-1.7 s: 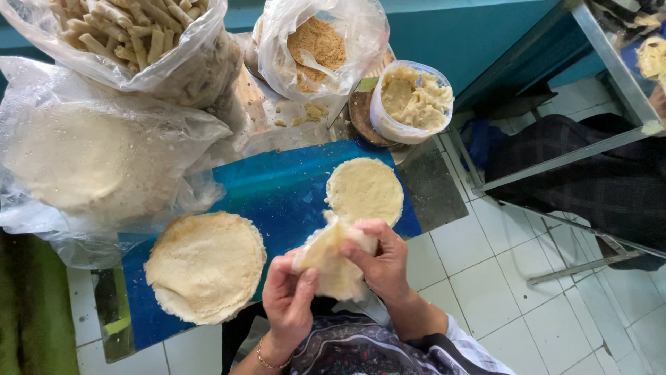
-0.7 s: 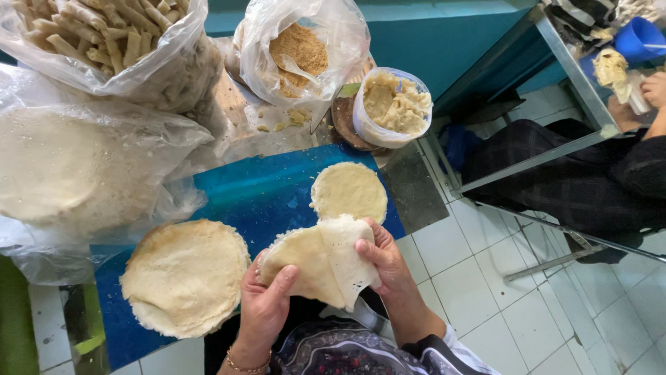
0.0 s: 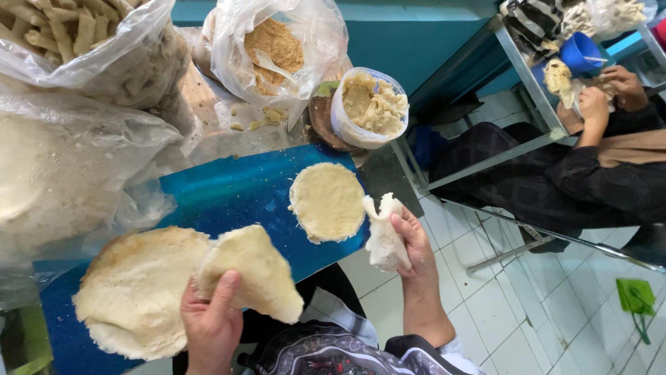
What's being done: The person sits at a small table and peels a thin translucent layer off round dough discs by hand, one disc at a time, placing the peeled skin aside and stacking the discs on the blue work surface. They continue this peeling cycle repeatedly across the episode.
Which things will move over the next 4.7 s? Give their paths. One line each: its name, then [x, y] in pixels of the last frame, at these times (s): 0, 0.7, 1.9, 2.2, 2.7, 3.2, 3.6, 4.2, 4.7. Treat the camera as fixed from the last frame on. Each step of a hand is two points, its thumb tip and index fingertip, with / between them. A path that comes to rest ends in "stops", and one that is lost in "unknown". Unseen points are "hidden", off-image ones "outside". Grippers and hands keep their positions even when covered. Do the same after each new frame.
thin round dough wrapper: [386, 235] [327, 199] stops
thin round dough wrapper: hidden hidden hidden hidden hidden hidden hidden [313, 261] [308, 288]
thin round dough wrapper: [250, 273] [275, 276] [290, 250] [283, 243] [286, 233] [292, 235] [294, 241] [301, 256] [303, 277]
left hand: [231, 278]/[224, 256] [271, 279]/[268, 263] [259, 262]/[281, 242] [259, 254]/[281, 234] [291, 259]/[283, 248] [300, 256]/[296, 248] [297, 261]/[292, 255] [280, 267]/[276, 259] [301, 256]/[299, 256]
right hand: [395, 217]/[385, 207] [323, 210]/[326, 204] [332, 240]/[337, 231] [302, 289]/[303, 270] [304, 267]/[304, 253] [312, 256]/[312, 252] [319, 252]/[315, 250] [324, 246]/[334, 238] [316, 262]/[308, 250]

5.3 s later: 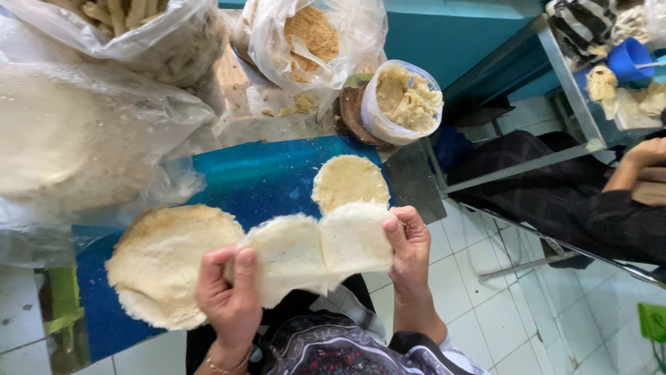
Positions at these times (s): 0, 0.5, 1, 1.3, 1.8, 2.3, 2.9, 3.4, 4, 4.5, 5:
thin round dough wrapper: [356, 239] [418, 190] [350, 189] [351, 190] [354, 184] [354, 184] hidden hidden hidden hidden hidden
thin round dough wrapper: [283, 259] [238, 275] [241, 277] [244, 272] [304, 265] [358, 233] [350, 195] [354, 194] stops
round dough wrapper with browned edge: [173, 265] [173, 265] [173, 265] [173, 265] [173, 265] [173, 265] [173, 265] [173, 265] [173, 265] [189, 264] [196, 237]
left hand: [247, 255]/[243, 254] [226, 270]/[219, 266] [232, 268]/[227, 265] [240, 267]/[235, 264] [311, 274]/[312, 275] [337, 228]/[340, 209] [325, 174]/[327, 159] [328, 199]/[334, 181] [302, 289]/[302, 278] [212, 305]/[193, 299] [192, 240]/[192, 230]
right hand: [391, 222]/[389, 219] [436, 167]/[434, 168] [335, 203]/[344, 198] [330, 211]/[337, 207] [341, 251]/[348, 210] [378, 221]/[376, 217] [361, 171]/[361, 165] [362, 173]/[376, 159] [326, 229]/[328, 218] [241, 286]/[236, 281] [233, 233]/[222, 214]

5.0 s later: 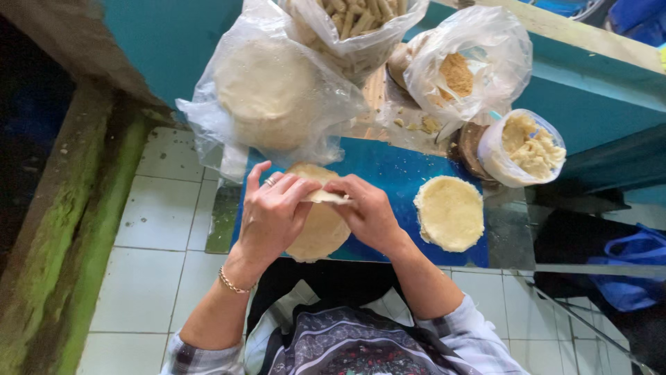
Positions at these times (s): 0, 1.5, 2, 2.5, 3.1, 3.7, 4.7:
round dough wrapper with browned edge: [321, 190] [399, 212] [405, 212] [404, 218] [403, 214] [405, 218] [401, 220]
left hand: [308, 196]/[313, 187] [355, 204]/[401, 195] [369, 204]/[404, 189] [371, 197]/[410, 200] [366, 189]/[410, 191] [394, 228]/[379, 192] [383, 241]/[388, 237]
right hand: [334, 204]/[333, 186] [371, 266]/[379, 256] [381, 252]/[385, 248] [388, 240]/[389, 238] [379, 263]/[385, 253] [434, 234]/[430, 227] [427, 228]/[417, 216]

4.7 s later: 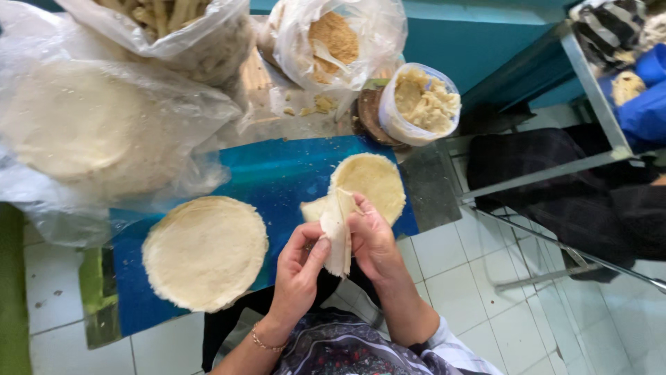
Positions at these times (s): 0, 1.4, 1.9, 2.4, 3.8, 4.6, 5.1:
round dough wrapper with browned edge: [327, 221] [251, 275] [254, 275] [288, 266] [366, 187] [366, 187] [373, 190]
thin round dough wrapper: [339, 231] [372, 190] [367, 192] [365, 193] hidden hidden hidden
left hand: [321, 242]/[324, 235] [236, 276]/[234, 273] [246, 274]/[245, 270] [285, 264]/[288, 260] [347, 233]/[348, 220] [342, 232]/[343, 214] [323, 255]/[324, 240]
right hand: [361, 213]/[348, 202] [398, 156]/[398, 152] [388, 173]/[395, 159] [384, 184]/[400, 165] [367, 199]/[360, 188] [352, 229]/[354, 209] [365, 233]/[369, 218]

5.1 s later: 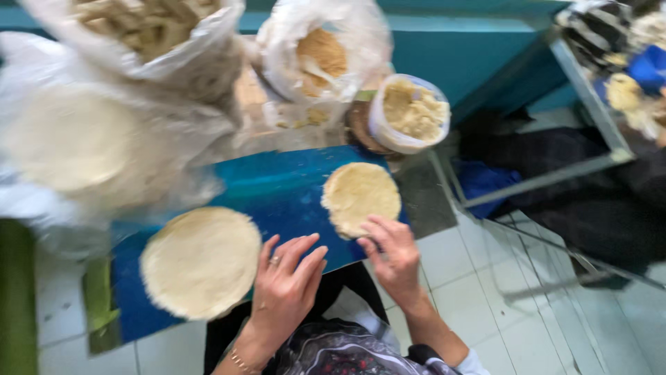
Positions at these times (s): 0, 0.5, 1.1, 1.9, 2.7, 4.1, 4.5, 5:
bunch of round dough wrappers: [201, 262] [201, 262] [203, 257] [211, 240] [310, 235] [281, 239] [289, 237] [295, 237]
left hand: [320, 264]/[320, 249] [240, 294]/[235, 291] [218, 285]/[215, 274] [214, 247]/[221, 240] [270, 235]/[285, 213] [294, 278]/[297, 235] [297, 283]/[305, 242] [301, 285]/[304, 235]
right hand: [361, 241]/[364, 226] [269, 276]/[260, 261] [249, 271]/[246, 257] [254, 250]/[249, 225] [368, 205]/[340, 190] [309, 276]/[309, 264] [304, 288]/[308, 268] [307, 279]/[310, 265]

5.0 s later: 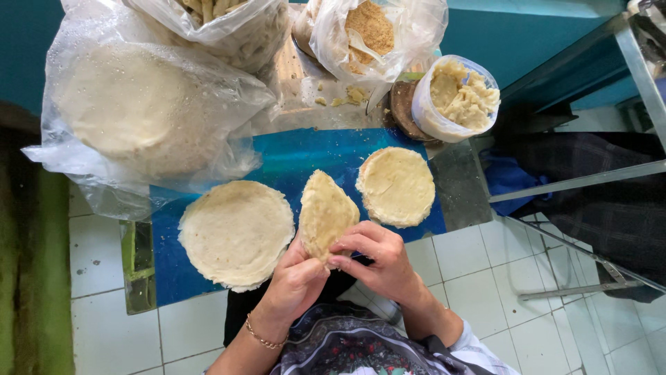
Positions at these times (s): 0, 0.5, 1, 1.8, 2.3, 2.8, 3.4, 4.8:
bunch of round dough wrappers: [328, 217] [334, 220] [335, 215] [336, 224] [337, 227] [354, 241] [353, 245] [334, 254]
left hand: [325, 264]/[331, 216] [328, 278]/[340, 214] [339, 256]/[341, 215] [336, 257]/[331, 218] [326, 260]/[321, 216] [329, 269]/[343, 223] [323, 270]/[345, 224] [309, 254]/[315, 223]
right hand: [332, 260]/[336, 246] [336, 253]/[341, 245] [341, 249]/[343, 243] [347, 248]/[352, 243] [358, 234]/[351, 225] [370, 238]/[372, 223] [351, 240]/[351, 219] [363, 237]/[359, 223]

